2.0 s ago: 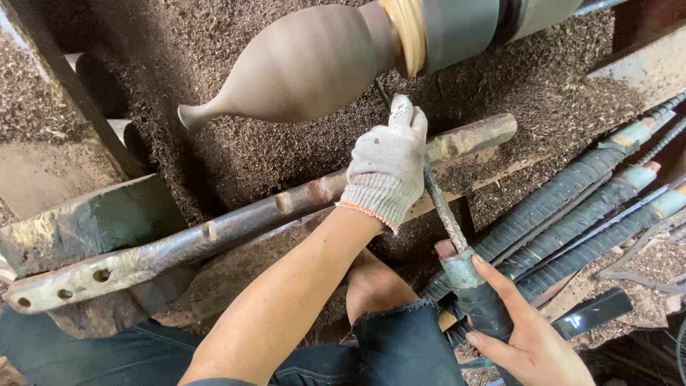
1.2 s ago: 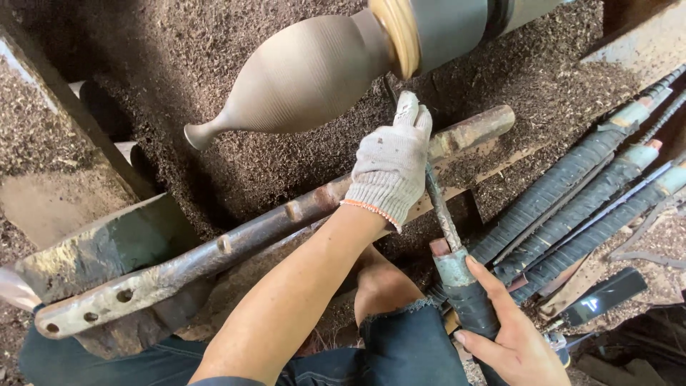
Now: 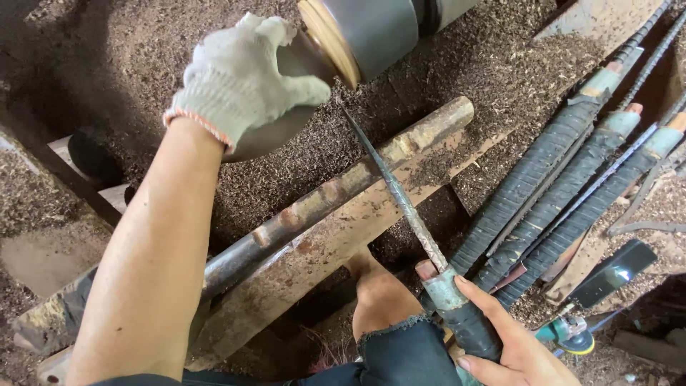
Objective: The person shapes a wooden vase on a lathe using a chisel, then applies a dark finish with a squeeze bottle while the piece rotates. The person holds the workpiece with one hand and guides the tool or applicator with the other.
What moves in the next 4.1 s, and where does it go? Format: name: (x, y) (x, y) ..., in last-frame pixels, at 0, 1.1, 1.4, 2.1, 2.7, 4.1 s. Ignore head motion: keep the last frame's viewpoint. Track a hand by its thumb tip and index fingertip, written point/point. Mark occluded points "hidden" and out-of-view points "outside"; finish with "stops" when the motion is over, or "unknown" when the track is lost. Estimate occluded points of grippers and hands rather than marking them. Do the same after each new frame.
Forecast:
long chisel with black-wrapped handle: (431, 249) (435, 241) (421, 235) (423, 229) (411, 236) (423, 236)
left hand: (328, 98)/(281, 31) (306, 254)/(281, 209) (357, 213)/(352, 184) (368, 203)/(354, 185) (364, 205)/(360, 184) (369, 211)/(366, 193)
right hand: (459, 359)/(452, 283) (498, 351)/(478, 283) (492, 333)/(456, 266) (495, 324)/(458, 259) (464, 334)/(440, 268) (483, 335)/(454, 267)

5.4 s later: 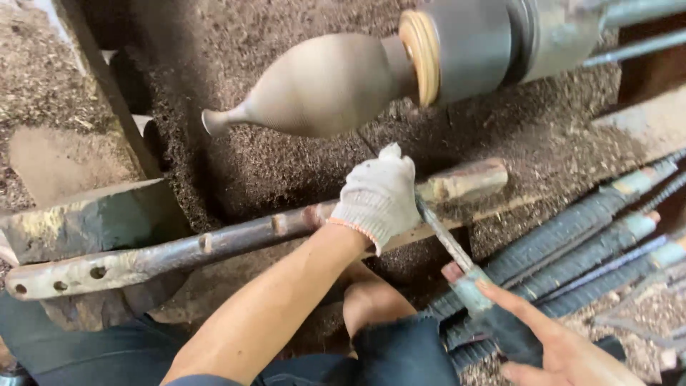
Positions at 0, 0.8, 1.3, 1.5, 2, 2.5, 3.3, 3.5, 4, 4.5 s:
long chisel with black-wrapped handle: (458, 254) (452, 255) (439, 259) (439, 259) (457, 249) (459, 252) (442, 254) (452, 268) (464, 252) (455, 253)
left hand: (405, 199)/(399, 181) (409, 202)/(407, 180) (401, 205)/(408, 182) (404, 202)/(411, 181) (404, 205)/(400, 186) (413, 211)/(406, 190) (406, 210)/(415, 179) (402, 189)/(418, 152) (410, 191)/(413, 169) (409, 186)/(416, 166)
right hand: (507, 368)/(479, 291) (479, 372)/(475, 301) (455, 373)/(451, 302) (455, 371)/(450, 302) (510, 365)/(492, 297) (502, 364)/(490, 289) (456, 361)/(458, 293) (479, 380)/(480, 303) (503, 373)/(489, 291) (477, 371)/(470, 298)

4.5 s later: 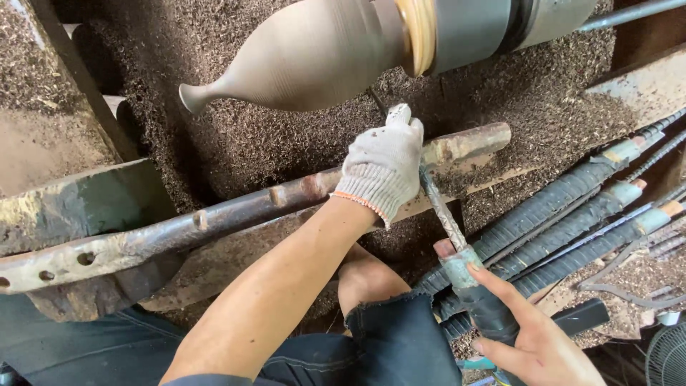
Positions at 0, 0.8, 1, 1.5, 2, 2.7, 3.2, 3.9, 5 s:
long chisel with black-wrapped handle: (452, 229) (445, 232) (444, 234) (441, 235) (438, 236) (431, 238) (433, 238) (440, 237) (430, 239)
left hand: (404, 163)/(410, 142) (404, 160)/(411, 139) (408, 160)/(414, 140) (410, 161)/(416, 140) (411, 163)/(418, 140) (407, 175)/(425, 144) (407, 175)/(423, 143) (404, 184)/(411, 154) (407, 176)/(416, 151)
right hand: (477, 345)/(468, 274) (463, 351)/(466, 284) (456, 345)/(458, 274) (450, 345)/(453, 278) (442, 348)/(449, 280) (421, 348)/(432, 276) (424, 350)/(432, 278) (448, 352)/(445, 283) (426, 354)/(433, 286)

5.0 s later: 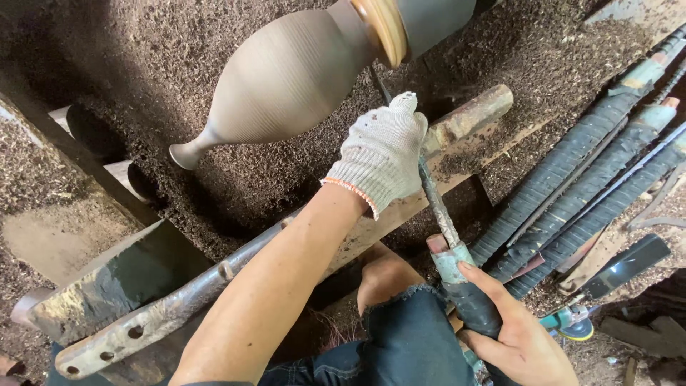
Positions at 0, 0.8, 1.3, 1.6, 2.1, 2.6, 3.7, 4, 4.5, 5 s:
long chisel with black-wrapped handle: (446, 226) (458, 225) (450, 223) (449, 225) (483, 223) (486, 222) (478, 227) (467, 228) (465, 229) (478, 223)
left hand: (405, 170)/(409, 142) (410, 169)/(407, 142) (407, 167)/(409, 138) (407, 168)/(414, 134) (405, 142)/(410, 108) (410, 150)/(408, 126) (411, 148)/(413, 123) (411, 151)/(414, 128) (410, 157)/(415, 127) (411, 151)/(413, 128)
right hand: (467, 339)/(462, 269) (491, 339)/(474, 265) (473, 335)/(466, 267) (467, 341)/(467, 275) (542, 344)/(528, 268) (559, 329)/(535, 269) (533, 349)/(522, 276) (507, 345)/(499, 265) (501, 343)/(496, 269) (529, 333)/(522, 263)

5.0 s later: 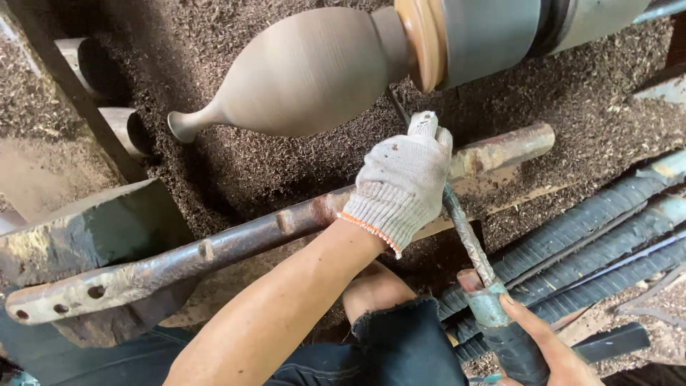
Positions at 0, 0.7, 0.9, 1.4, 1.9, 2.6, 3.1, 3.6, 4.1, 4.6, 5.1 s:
long chisel with black-wrapped handle: (478, 259) (468, 262) (462, 261) (496, 250) (490, 251) (483, 253) (483, 254) (484, 252) (484, 253) (482, 253) (476, 255)
right hand: (502, 376)/(510, 306) (481, 385)/(491, 314) (471, 377)/(484, 308) (557, 370)/(536, 291) (546, 360)/(528, 289) (520, 356)/(518, 295) (519, 358)/(516, 298) (522, 356)/(519, 296) (514, 364)/(518, 292) (512, 370)/(517, 292) (501, 365)/(507, 299)

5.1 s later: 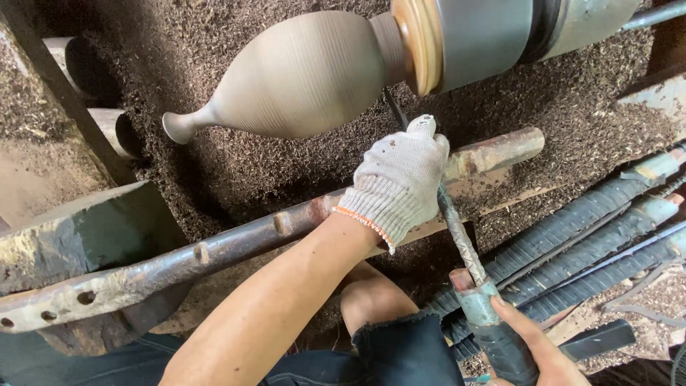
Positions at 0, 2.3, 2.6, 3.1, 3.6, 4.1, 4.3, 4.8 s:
long chisel with black-wrapped handle: (469, 258) (465, 248) (471, 247) (456, 258) (442, 262) (470, 250) stops
left hand: (429, 184)/(431, 163) (391, 195)/(398, 140) (398, 194)/(403, 143) (400, 201)/(409, 143) (400, 201)/(413, 145) (406, 203)/(403, 170) (404, 203)/(402, 174) (410, 203)/(409, 170)
right hand: (493, 371)/(499, 304) (523, 351)/(498, 288) (523, 346)/(506, 284) (486, 368)/(483, 296) (463, 369)/(463, 304) (524, 358)/(505, 290) (535, 338)/(516, 280) (519, 347)/(509, 284)

